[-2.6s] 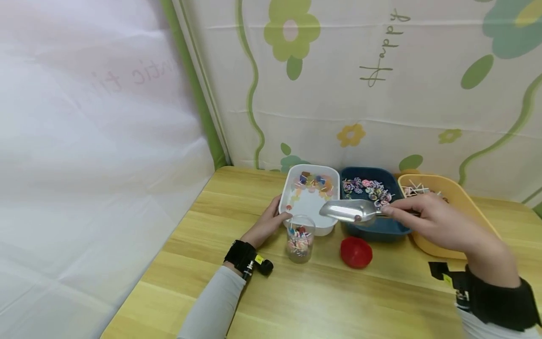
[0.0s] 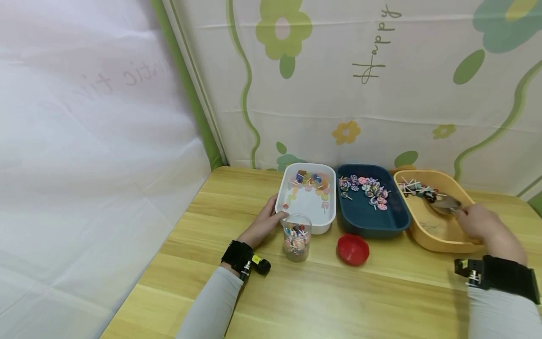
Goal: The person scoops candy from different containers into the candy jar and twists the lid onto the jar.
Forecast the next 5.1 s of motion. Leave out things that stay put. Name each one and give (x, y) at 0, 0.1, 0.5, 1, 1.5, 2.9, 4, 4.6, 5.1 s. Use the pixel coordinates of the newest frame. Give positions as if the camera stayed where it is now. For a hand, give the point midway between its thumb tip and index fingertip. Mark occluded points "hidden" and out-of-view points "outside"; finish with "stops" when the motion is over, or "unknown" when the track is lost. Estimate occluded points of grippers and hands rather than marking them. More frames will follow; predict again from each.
metal scoop: hidden (446, 205) (425, 203) (425, 196) (427, 192) hidden (344, 220) (419, 183) (467, 199)

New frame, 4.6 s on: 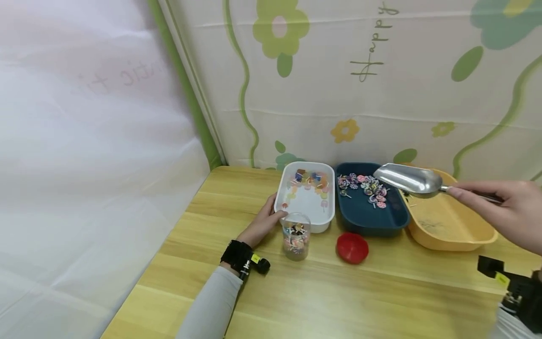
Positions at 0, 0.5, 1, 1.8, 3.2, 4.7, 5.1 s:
metal scoop: (418, 181) (466, 196) (449, 200) (427, 206) (422, 194) (378, 187) (347, 211)
right hand: (458, 190) (501, 204) unknown

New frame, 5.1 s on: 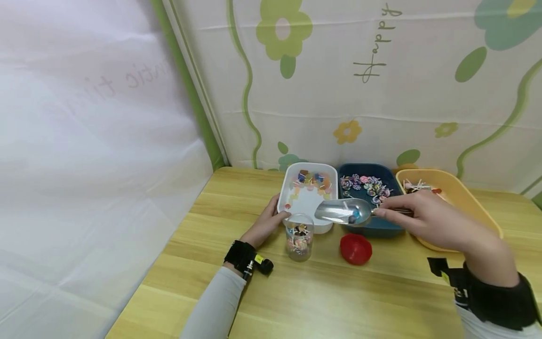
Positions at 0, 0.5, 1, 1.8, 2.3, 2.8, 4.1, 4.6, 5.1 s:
metal scoop: (351, 212) (345, 222) (348, 220) (452, 196) (440, 200) (430, 204) (427, 193) (431, 183) (435, 172)
right hand: (381, 218) (371, 227) (377, 224) (485, 207) unknown

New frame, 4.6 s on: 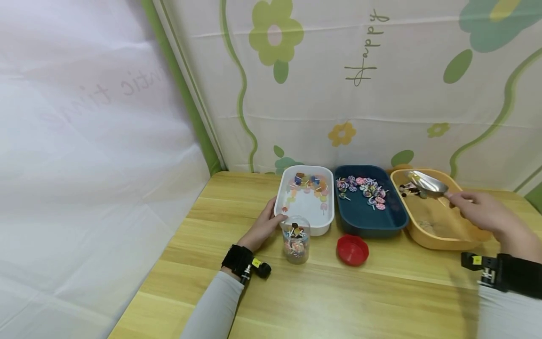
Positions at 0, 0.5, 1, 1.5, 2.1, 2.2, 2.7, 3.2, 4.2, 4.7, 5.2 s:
metal scoop: (423, 183) (426, 172) (375, 185) (338, 221) (339, 222) (339, 222) (349, 215) (401, 191) hidden hidden (421, 198)

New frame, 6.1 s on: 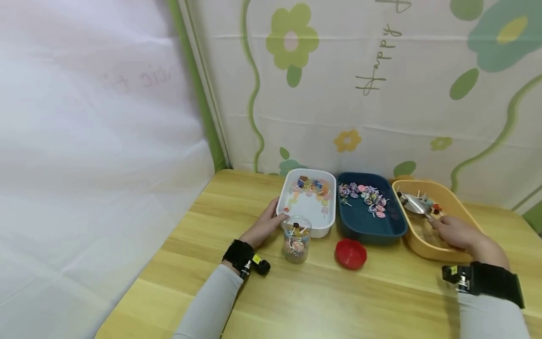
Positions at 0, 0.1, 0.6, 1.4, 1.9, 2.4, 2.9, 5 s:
metal scoop: (416, 204) (417, 203) (426, 190) (363, 195) (336, 216) (336, 222) (342, 218) (437, 218)
right hand: (435, 228) (437, 228) (448, 214) (398, 214) (367, 226) (363, 229) (368, 223) (467, 224)

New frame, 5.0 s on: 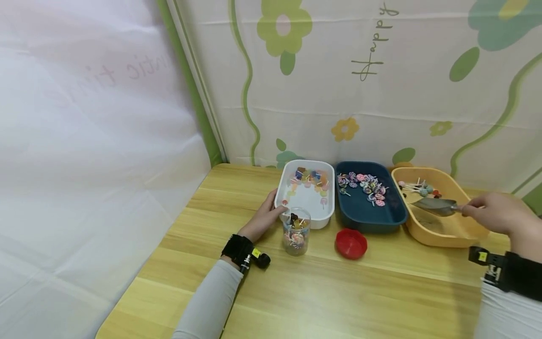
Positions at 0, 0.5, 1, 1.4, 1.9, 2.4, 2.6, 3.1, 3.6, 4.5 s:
metal scoop: (439, 206) (425, 201) (420, 198) (416, 195) (420, 188) (412, 178) (406, 171) (357, 188) (340, 212) (341, 215)
right hand: (469, 212) (448, 212) unknown

